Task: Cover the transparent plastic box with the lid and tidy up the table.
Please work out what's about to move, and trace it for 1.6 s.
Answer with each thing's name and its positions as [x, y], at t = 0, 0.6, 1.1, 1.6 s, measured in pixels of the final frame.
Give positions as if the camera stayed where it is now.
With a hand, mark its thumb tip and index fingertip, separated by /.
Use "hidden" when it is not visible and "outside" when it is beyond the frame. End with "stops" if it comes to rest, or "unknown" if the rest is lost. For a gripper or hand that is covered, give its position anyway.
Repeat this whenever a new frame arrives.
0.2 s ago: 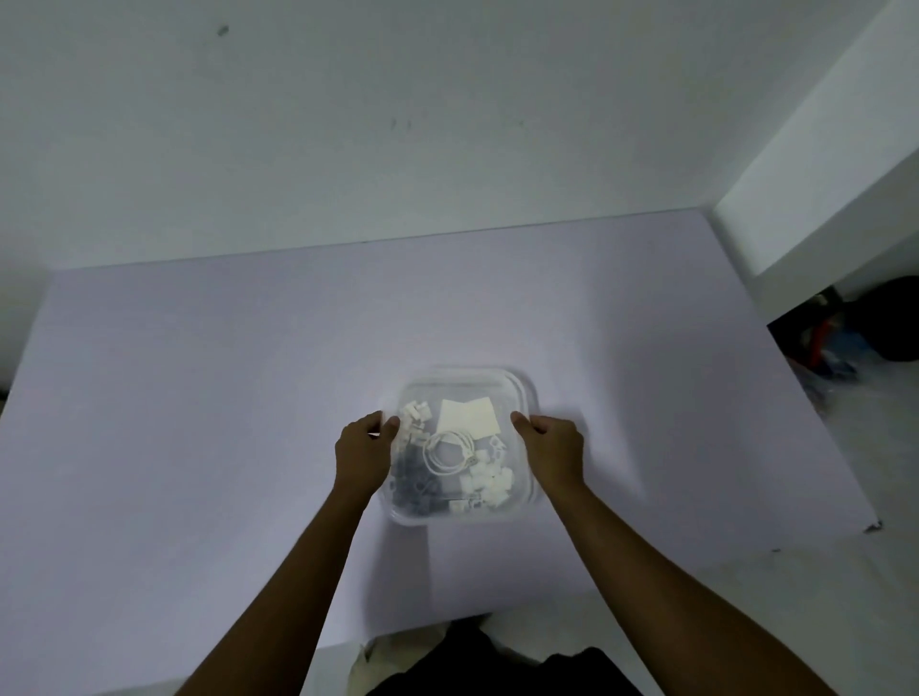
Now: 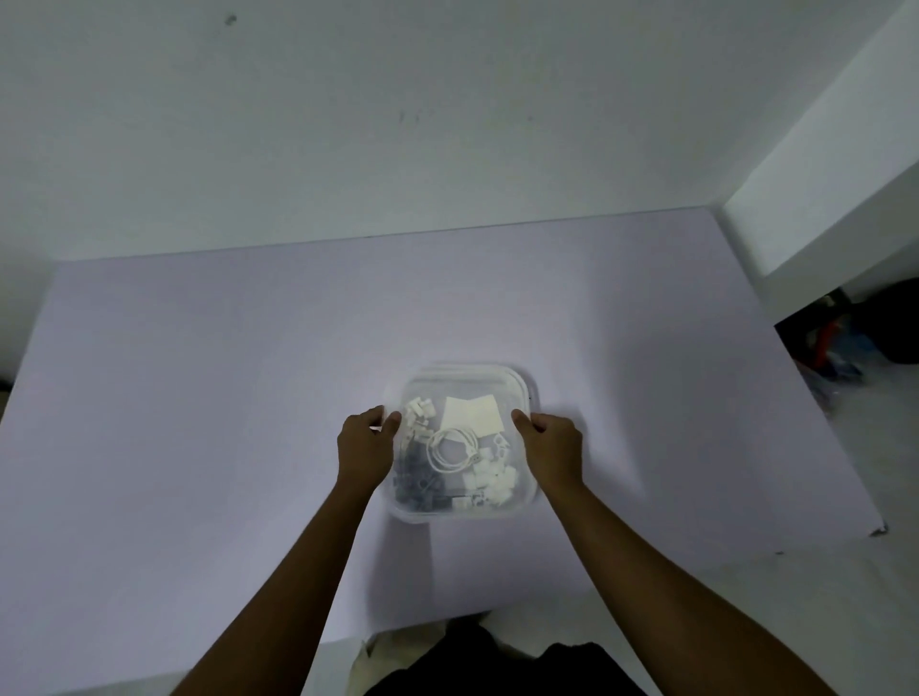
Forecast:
translucent square plastic lid: [458, 449] [458, 448] [458, 443] [440, 392]
transparent plastic box of small parts: [464, 441] [464, 441] [460, 443] [440, 393]
left hand: [394, 413]/[394, 434] [394, 419]/[381, 414] [393, 421]/[380, 421] [377, 398]/[375, 417]
right hand: [517, 415]/[533, 449] [513, 414]/[531, 448] [514, 414]/[518, 433] [498, 383]/[498, 387]

